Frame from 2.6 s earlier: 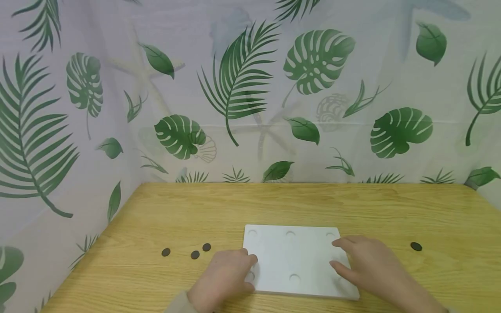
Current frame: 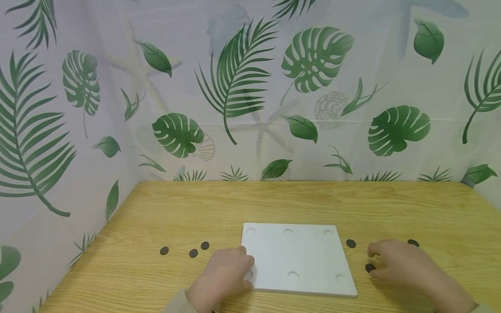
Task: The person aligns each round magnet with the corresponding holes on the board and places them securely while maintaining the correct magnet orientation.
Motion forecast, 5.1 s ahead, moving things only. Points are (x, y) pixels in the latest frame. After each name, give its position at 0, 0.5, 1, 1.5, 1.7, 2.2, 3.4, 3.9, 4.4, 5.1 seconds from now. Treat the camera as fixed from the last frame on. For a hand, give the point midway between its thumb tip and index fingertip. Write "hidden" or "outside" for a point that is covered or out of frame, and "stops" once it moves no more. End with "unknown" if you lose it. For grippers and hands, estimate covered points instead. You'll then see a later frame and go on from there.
round black magnet: (369, 268) (369, 268) (371, 268) (371, 268) (371, 270) (372, 275) (378, 277) (377, 275) (373, 276) (366, 276)
right hand: (366, 258) (364, 260) (365, 263) (366, 265) (366, 266) (368, 267) (379, 268) (379, 267) (374, 267) (367, 267)

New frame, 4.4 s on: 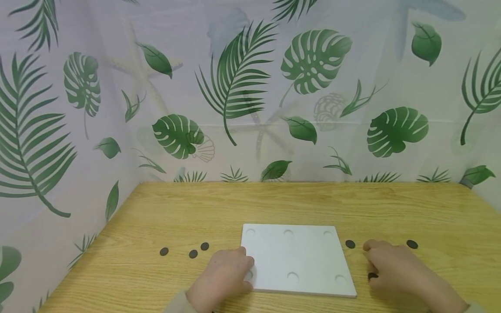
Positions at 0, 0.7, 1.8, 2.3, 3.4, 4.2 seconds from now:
round black magnet: (373, 276) (365, 276) (349, 269) (345, 270) (341, 274) (340, 277)
right hand: (373, 267) (366, 268) (353, 263) (348, 264) (342, 269) (342, 270)

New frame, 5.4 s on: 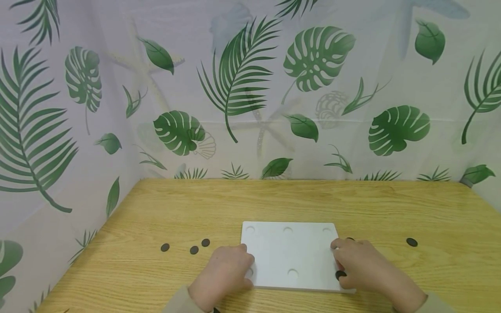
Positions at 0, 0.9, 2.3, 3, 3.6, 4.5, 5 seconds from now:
right hand: (343, 267) (343, 268) (336, 260) (335, 259) (341, 248) (352, 240) (358, 237)

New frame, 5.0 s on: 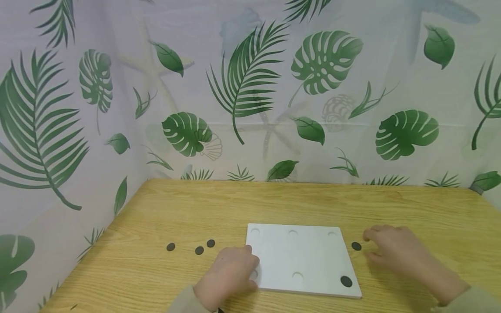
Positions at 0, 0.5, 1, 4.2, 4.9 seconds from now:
round black magnet: hidden hidden hidden (418, 250) (400, 247)
right hand: (364, 242) (375, 238) (386, 236) (415, 243) (396, 239)

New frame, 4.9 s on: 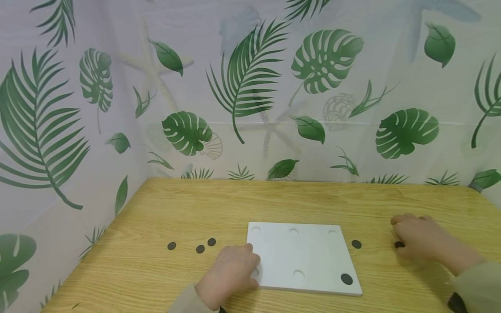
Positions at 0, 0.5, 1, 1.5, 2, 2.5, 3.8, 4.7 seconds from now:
round black magnet: (400, 245) (385, 239) (373, 235) (362, 232) (351, 231) (340, 231) (333, 232) (333, 234)
right hand: (396, 238) (384, 233) (373, 230) (362, 228) (354, 227) (343, 227) (334, 228) (338, 230)

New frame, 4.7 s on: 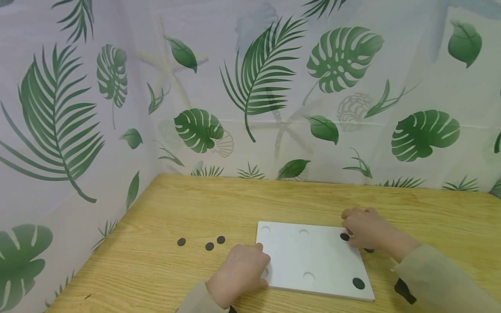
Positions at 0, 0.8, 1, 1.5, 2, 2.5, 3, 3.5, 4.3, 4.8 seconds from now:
round black magnet: (369, 250) (369, 250) (369, 250) (369, 250) (370, 248) (370, 248) (369, 240) (363, 242) (333, 258) (317, 269)
right hand: (350, 233) (362, 235) (363, 236) (365, 239) (369, 242) (369, 243) (369, 236) (364, 237) (340, 253) (323, 262)

